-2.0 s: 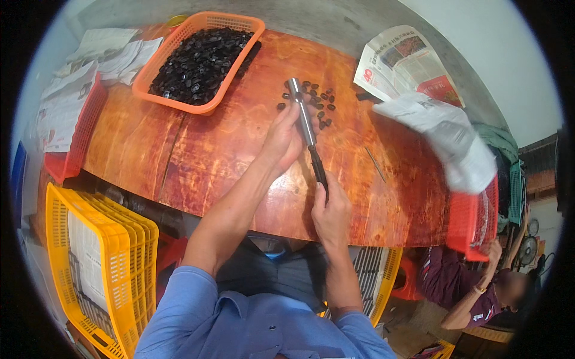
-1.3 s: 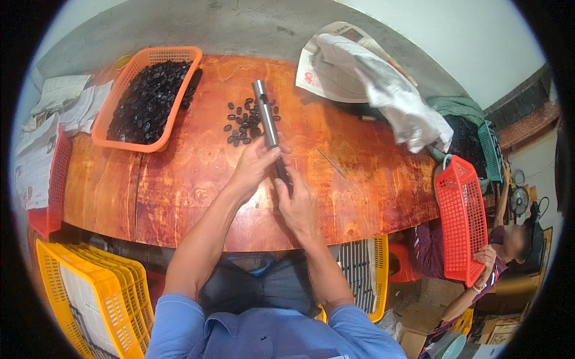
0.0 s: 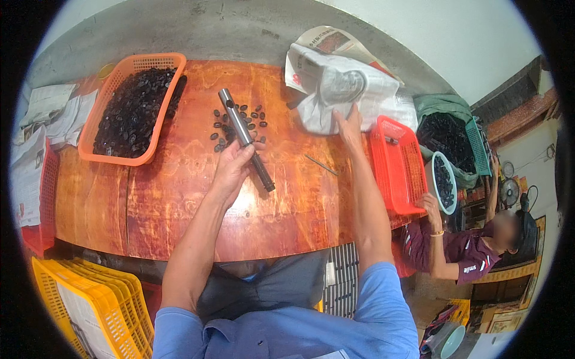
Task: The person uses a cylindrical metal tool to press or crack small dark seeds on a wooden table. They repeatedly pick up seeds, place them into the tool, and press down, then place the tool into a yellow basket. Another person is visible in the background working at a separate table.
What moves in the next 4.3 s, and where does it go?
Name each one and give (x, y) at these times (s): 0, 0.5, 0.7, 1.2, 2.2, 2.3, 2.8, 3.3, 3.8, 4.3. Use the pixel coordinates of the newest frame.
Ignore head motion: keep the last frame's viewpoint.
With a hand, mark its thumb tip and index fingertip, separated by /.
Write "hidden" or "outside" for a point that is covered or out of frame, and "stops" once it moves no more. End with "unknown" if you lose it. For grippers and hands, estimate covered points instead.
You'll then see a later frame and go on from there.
silver metal tube: (236, 118) (243, 120) (261, 124) (279, 132) (281, 132) (281, 132) (278, 134) (214, 118) (201, 155) (217, 190)
long black plastic insert: (263, 172) (267, 177) (273, 185) (263, 192) (261, 191) (261, 191) (260, 192) (250, 156) (254, 179) (273, 221)
left hand: (253, 145)/(255, 135) (259, 149)/(263, 141) (268, 156)/(274, 147) (273, 163)/(278, 150) (271, 165)/(280, 162) (270, 165)/(279, 163) (268, 165)/(277, 164) (233, 135)/(239, 132) (179, 125)/(191, 138) (196, 152)/(209, 171)
right hand: (334, 112)/(355, 104) (345, 119)/(357, 111) (332, 124)/(337, 115) (278, 135)/(270, 136) (284, 134)/(274, 141) (283, 134)/(273, 142) (280, 136)/(272, 142) (252, 158)/(251, 146) (305, 141)/(292, 132) (347, 208)/(329, 168)

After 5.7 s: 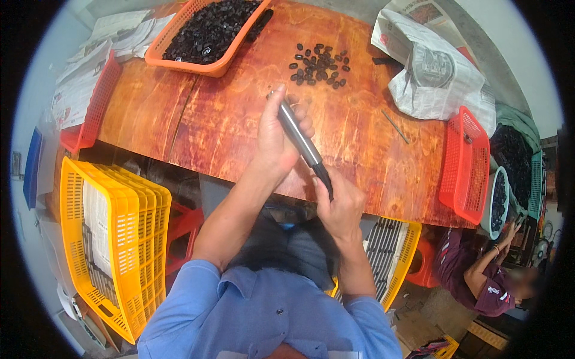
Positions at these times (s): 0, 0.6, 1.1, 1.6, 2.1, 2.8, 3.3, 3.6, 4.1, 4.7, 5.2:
silver metal tube: (296, 131) (288, 136) (296, 143) (311, 149) (313, 147) (310, 145) (308, 145) (309, 147) (308, 154) (316, 170) (317, 170)
long black plastic insert: (324, 181) (324, 192) (314, 190) (329, 190) (334, 185) (330, 186) (327, 187) (328, 188) (320, 196) (324, 214) (323, 212)
left hand: (278, 83)/(293, 98) (286, 92)/(292, 103) (286, 101)/(304, 110) (289, 118)/(314, 118) (290, 124)/(308, 117) (289, 125)/(304, 116) (289, 124)/(302, 115) (290, 125)/(304, 115) (288, 125)/(311, 123) (294, 131)/(323, 147) (295, 137)/(323, 149)
right hand: (315, 181)/(324, 167) (397, 229)/(402, 167) (366, 194)/(367, 167) (318, 185)/(333, 175) (325, 189)/(339, 178) (322, 189)/(336, 179) (319, 191)/(333, 179) (322, 191)/(334, 179) (333, 195)/(344, 174) (359, 209)/(350, 169) (365, 196)/(351, 164)

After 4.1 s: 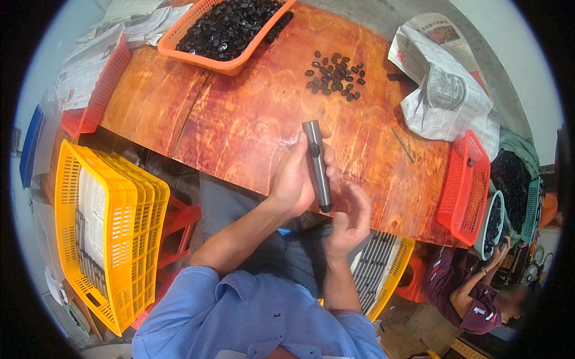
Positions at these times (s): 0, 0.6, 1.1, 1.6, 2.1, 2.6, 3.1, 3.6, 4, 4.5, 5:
silver metal tube: (318, 165) (325, 182) (325, 182) (314, 161) (317, 165) (316, 167) (316, 169) (316, 169) (327, 170) (328, 178) (327, 176)
long black plastic insert: (326, 208) (329, 227) (328, 224) (328, 197) hidden hidden hidden hidden hidden hidden hidden
left hand: (301, 134)/(324, 134) (307, 140)/(333, 159) (307, 146)/(333, 161) (296, 133)/(317, 140) (296, 133)/(334, 144) (303, 147)/(330, 147) (319, 147)/(330, 145) (324, 151)/(326, 144) (335, 164)/(337, 148) (334, 184)/(342, 157) (336, 180)/(342, 156)
right hand: (339, 208)/(351, 188) (366, 225)/(359, 184) (371, 213)/(359, 179) (362, 196)/(354, 180) (317, 200)/(332, 188) (310, 197)/(325, 184) (354, 198)/(363, 193) (490, 220)/(492, 218) (492, 221)/(491, 224) (488, 216)/(487, 218) (488, 216)/(488, 217)

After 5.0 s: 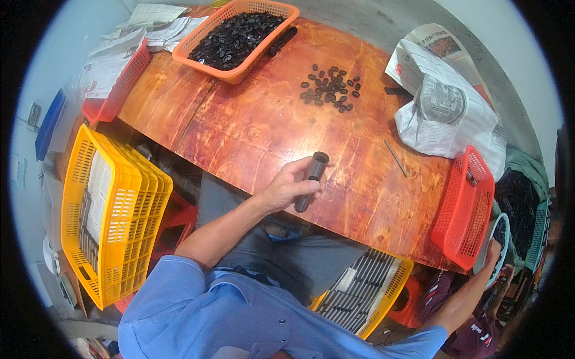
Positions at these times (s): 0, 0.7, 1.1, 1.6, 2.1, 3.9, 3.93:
silver metal tube: (311, 182) (312, 182) (312, 181) (296, 158) (304, 182) (295, 214) (294, 214)
round black end cap: hidden hidden hidden (344, 166) (330, 175) hidden hidden
left hand: (317, 185)/(328, 164) (319, 184)/(330, 165) (320, 180)/(331, 161) (304, 158)/(315, 140) (314, 193)/(322, 171) (291, 189)/(302, 208) (289, 187)/(301, 205)
right hand: (493, 241)/(492, 241) (504, 240)/(506, 241) (396, 198)/(398, 194) (341, 167)/(342, 160) (332, 186)/(334, 163) (282, 230)/(289, 204) (282, 229)/(290, 199)

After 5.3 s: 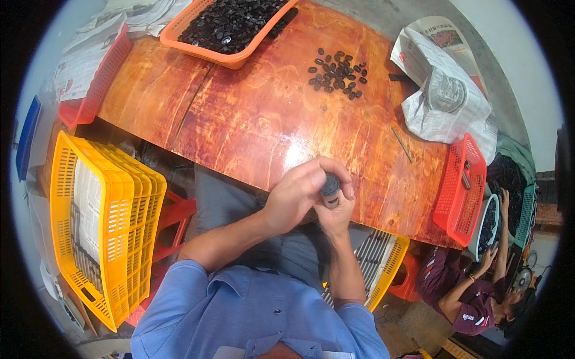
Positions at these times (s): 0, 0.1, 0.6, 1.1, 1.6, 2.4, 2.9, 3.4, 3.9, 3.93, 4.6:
silver metal tube: (331, 197) (331, 198) (317, 173) hidden hidden (307, 143) (335, 212) (342, 221) (337, 253) (334, 255) (342, 201)
round black end cap: (330, 185) (325, 180) (310, 144) hidden hidden (288, 108) (335, 209) (342, 218) (337, 251) (334, 254) (349, 192)
left hand: (319, 168)/(343, 180) (331, 177)/(342, 182) (305, 130)/(326, 143) (315, 129)/(319, 139) (301, 106)/(306, 125) (285, 96)/(306, 117) (366, 217)/(359, 208) (377, 226)/(352, 224) (356, 281)/(337, 261) (353, 285)/(335, 265) (330, 155)/(357, 180)
right hand: (308, 195)/(319, 177) (306, 193)/(318, 176) (302, 195)/(307, 177) (301, 175)/(319, 152) (327, 176)/(334, 169) (320, 185)/(331, 164) (316, 197)/(320, 181) (318, 197)/(324, 182) (316, 206)/(320, 191) (316, 207)/(320, 192) (312, 196)/(317, 184)

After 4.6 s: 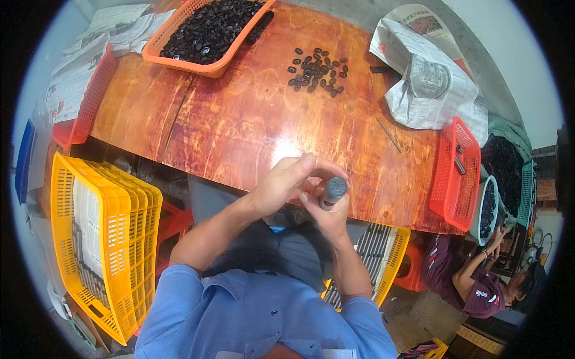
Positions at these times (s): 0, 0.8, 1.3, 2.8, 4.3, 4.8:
silver metal tube: (331, 197) (318, 200) (309, 203) (301, 146) (292, 150) (297, 152)
round black end cap: (337, 187) (320, 195) (309, 201) (278, 114) (292, 113) (302, 114)
left hand: (309, 152)/(341, 174) (326, 186)/(329, 193) (339, 200)/(319, 213) (270, 106)/(286, 107) (293, 143)/(299, 131) (301, 149)/(305, 129)
right hand: (300, 194)/(304, 182) (286, 203)/(291, 187) (285, 210)/(290, 199) (305, 176)/(321, 156) (347, 115)/(351, 108) (343, 124)/(346, 115)

